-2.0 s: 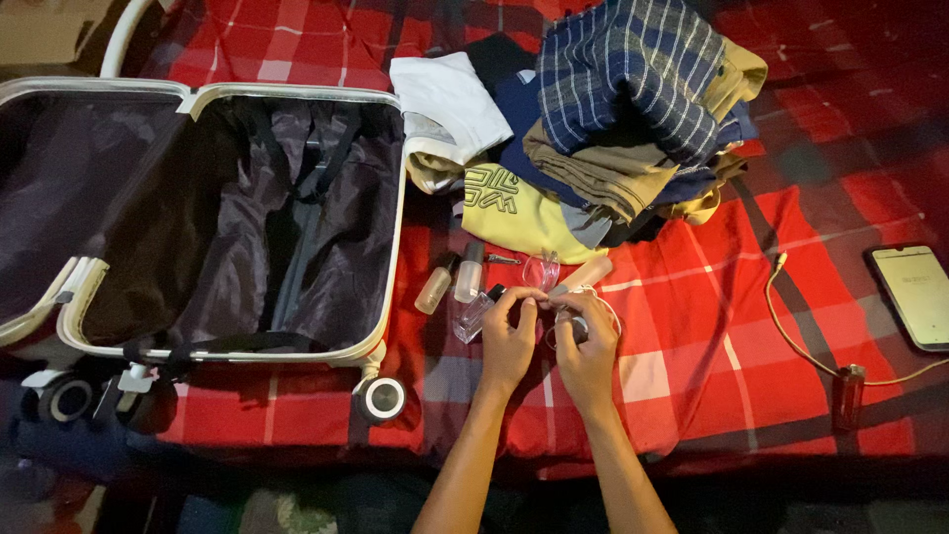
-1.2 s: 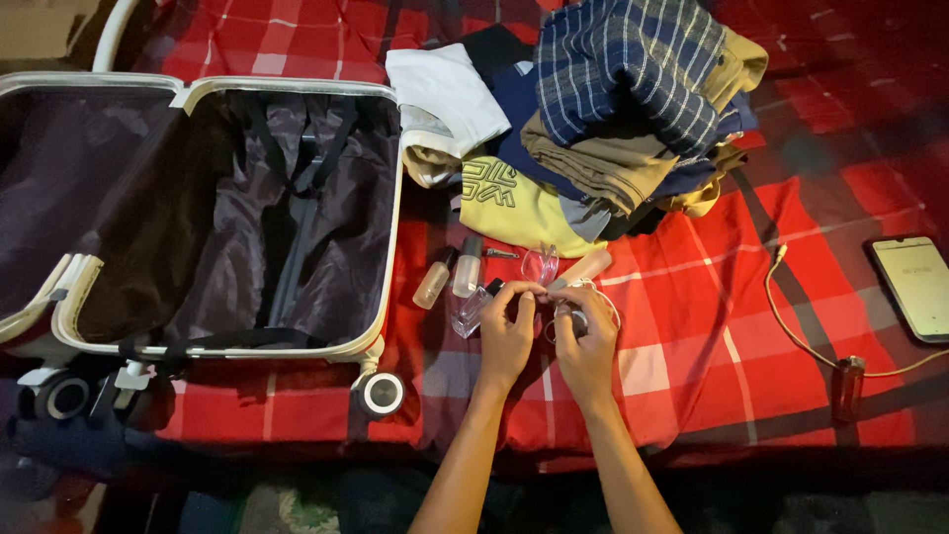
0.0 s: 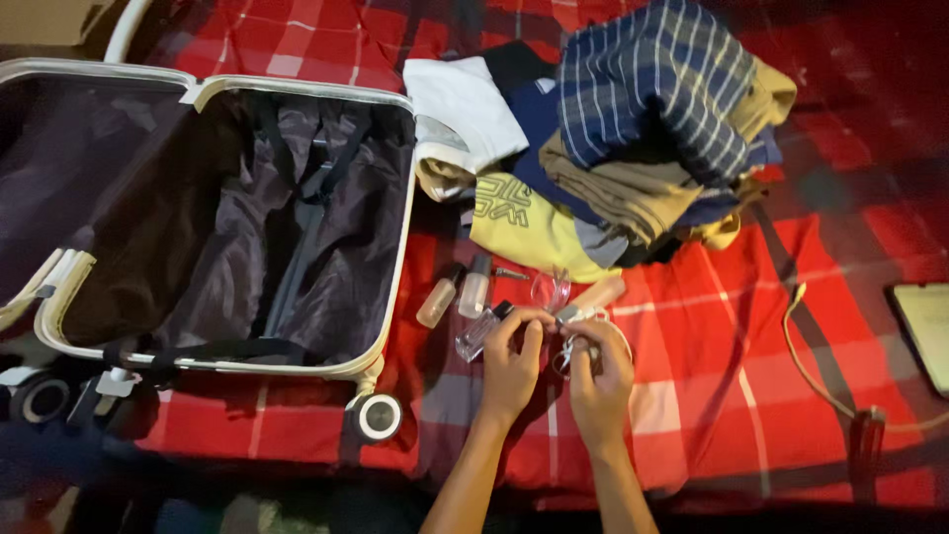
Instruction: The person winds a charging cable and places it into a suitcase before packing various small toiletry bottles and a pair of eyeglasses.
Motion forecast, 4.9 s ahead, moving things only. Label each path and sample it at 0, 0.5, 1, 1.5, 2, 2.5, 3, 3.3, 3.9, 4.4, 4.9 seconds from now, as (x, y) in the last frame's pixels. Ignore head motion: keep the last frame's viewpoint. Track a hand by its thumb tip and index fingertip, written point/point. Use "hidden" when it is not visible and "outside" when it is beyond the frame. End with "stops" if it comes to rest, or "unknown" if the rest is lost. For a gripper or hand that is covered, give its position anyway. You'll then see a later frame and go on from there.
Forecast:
white charger with cable: (586, 355) (586, 355) (586, 355) (591, 348) (585, 354) (567, 352) (551, 346) (549, 344) (538, 347) (531, 364) (534, 365)
left hand: (537, 322)/(548, 323) (538, 323)/(549, 323) (537, 337)/(550, 330) (579, 363)/(574, 340) (560, 346)/(560, 315) (547, 345)/(545, 327) (530, 345)/(528, 320) (542, 378)/(534, 314) (532, 373)/(520, 315) (522, 366)/(520, 335) (530, 364)/(527, 328)
right hand: (579, 339)/(572, 329) (577, 342)/(570, 332) (592, 364)/(598, 333) (587, 364)/(610, 321) (593, 367)/(607, 329) (579, 372)/(589, 331) (560, 366)/(569, 329) (563, 359)/(572, 322) (590, 351)/(565, 311) (542, 336)/(531, 322) (547, 325)/(540, 315)

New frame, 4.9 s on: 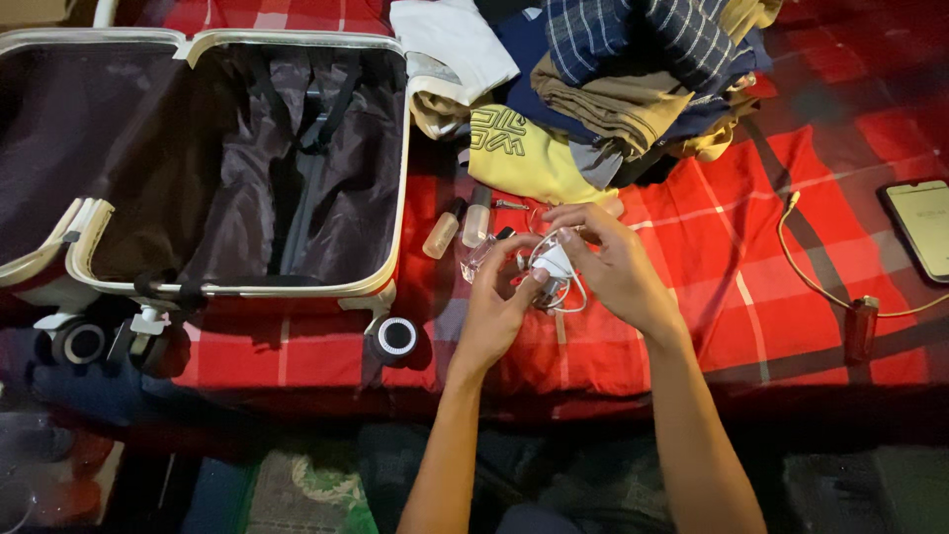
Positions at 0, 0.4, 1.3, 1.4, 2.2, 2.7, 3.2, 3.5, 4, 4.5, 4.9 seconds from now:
white charger with cable: (552, 268) (536, 251) (526, 253) (527, 258) (524, 245) (547, 247) (552, 251) (551, 251) (507, 228) (526, 229) (533, 245)
left hand: (546, 273)/(541, 240) (530, 265)/(525, 227) (518, 260)/(521, 224) (502, 252)/(523, 226) (531, 246)/(518, 226) (526, 239)/(533, 223) (555, 262)/(550, 241) (549, 265)/(543, 239) (487, 236)/(496, 228) (531, 244)/(532, 230) (537, 256)/(521, 232)
right hand: (560, 234)/(552, 226) (562, 238)/(555, 207) (593, 232)/(587, 227) (601, 236)/(597, 235) (547, 252)/(559, 240) (567, 252)/(567, 232) (578, 245)/(574, 224) (586, 244)/(579, 226) (587, 252)/(581, 240) (539, 277)/(548, 235) (564, 261)/(565, 240)

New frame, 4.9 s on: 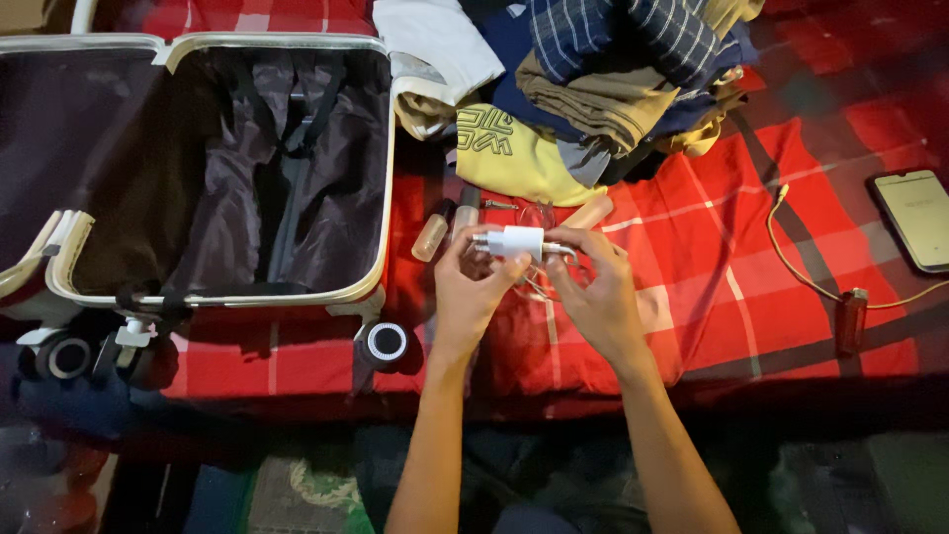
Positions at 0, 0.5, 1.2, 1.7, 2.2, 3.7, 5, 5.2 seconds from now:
white charger with cable: (520, 243) (511, 241) (516, 226) (417, 198) (521, 221) (550, 279) (521, 233) (530, 255)
left hand: (525, 255)/(509, 230) (516, 243)/(509, 224) (495, 223)/(514, 225) (390, 207)/(413, 200) (503, 220)/(511, 209) (537, 268)/(549, 263) (496, 228)/(510, 229) (506, 243)/(518, 237)
right hand: (552, 259)/(553, 237) (561, 247)/(560, 254) (541, 274)/(537, 270) (612, 249)/(609, 239) (583, 257)/(580, 222) (580, 261)/(573, 245) (522, 276)/(518, 287) (533, 283)/(528, 275)

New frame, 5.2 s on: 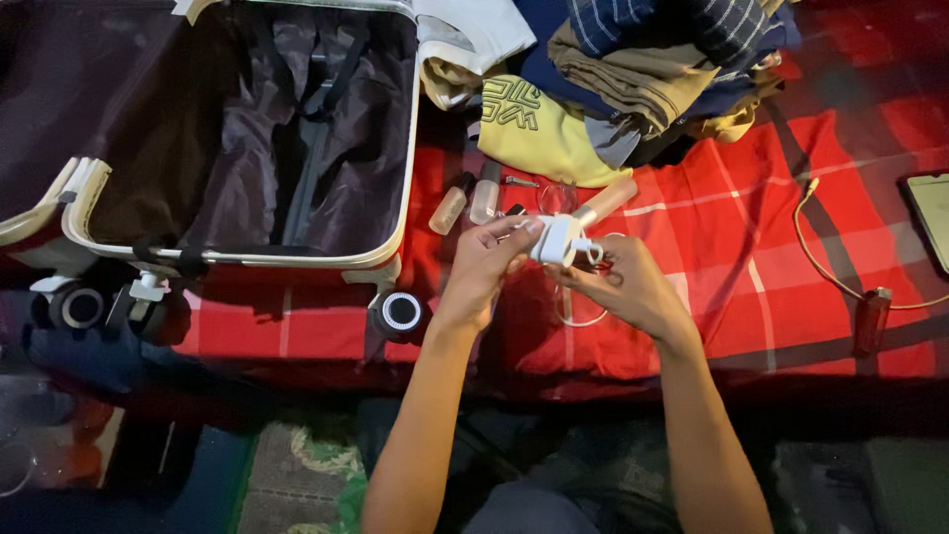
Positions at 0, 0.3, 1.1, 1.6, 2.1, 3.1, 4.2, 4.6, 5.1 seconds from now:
white charger with cable: (559, 242) (556, 257) (545, 223) (547, 212) (561, 248) (538, 208) (556, 248) (560, 259) (536, 213)
left hand: (536, 228)/(548, 222) (539, 242)/(544, 210) (551, 226)/(538, 206) (521, 211)/(529, 208) (553, 240)/(555, 228) (539, 212)/(524, 202) (537, 241)/(542, 229) (560, 261)/(549, 235) (528, 211)/(515, 199)
right hand: (560, 271)/(555, 262) (583, 268)/(578, 254) (565, 237)/(568, 228) (535, 266)/(529, 261) (585, 241)/(587, 231) (558, 233)/(566, 226) (590, 234)/(580, 224) (584, 222)/(582, 202) (568, 231)/(557, 211)

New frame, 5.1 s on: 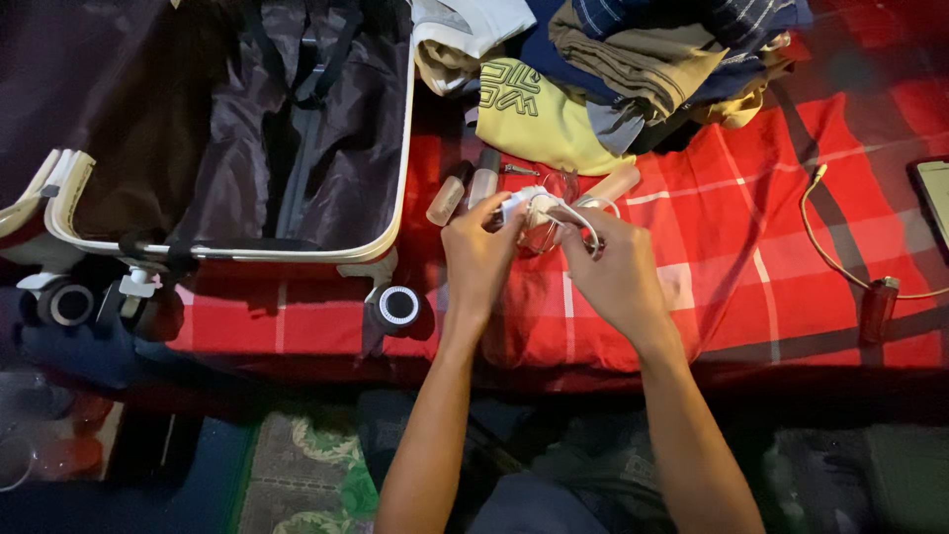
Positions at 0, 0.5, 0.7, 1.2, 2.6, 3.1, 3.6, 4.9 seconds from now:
white charger with cable: (532, 208) (516, 184) (526, 189) (533, 200) (497, 196) (492, 161) (532, 198) (540, 195)
left hand: (525, 206)/(510, 193) (488, 186)/(496, 181) (492, 194)/(503, 183) (499, 197)/(511, 190) (481, 188)/(480, 186) (463, 165)/(479, 168) (496, 191)/(515, 185) (510, 198)/(519, 191)
right hand: (566, 227)/(554, 206) (546, 248)/(534, 255) (542, 242)/(538, 266) (557, 239)/(538, 227) (574, 234)/(552, 230) (557, 262)/(536, 262) (601, 219)/(587, 210) (583, 229)/(575, 220)

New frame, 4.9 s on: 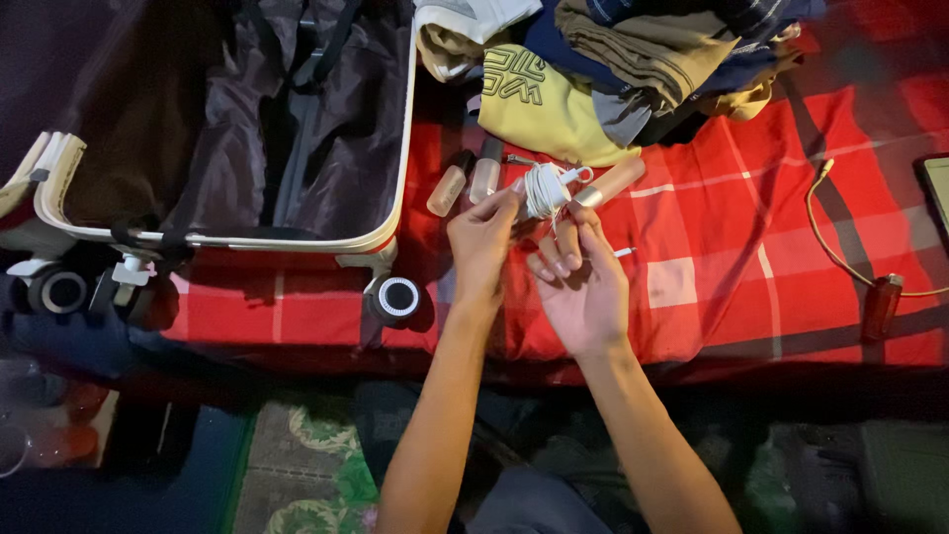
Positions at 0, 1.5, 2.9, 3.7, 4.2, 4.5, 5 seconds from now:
white charger with cable: (546, 191) (535, 216) (353, 154) (369, 222) (368, 221) (359, 212) (322, 211)
left hand: (515, 193)/(524, 187) (508, 205)/(523, 197) (358, 167)/(347, 148) (354, 219)/(343, 204) (349, 216)/(345, 210) (337, 200)/(324, 190) (268, 226)/(223, 252)
right hand: (590, 228)/(581, 219) (565, 220)/(567, 191) (397, 151)/(395, 106) (382, 222)/(388, 206) (387, 225)/(388, 208) (373, 217)/(367, 187) (387, 199)/(395, 120)

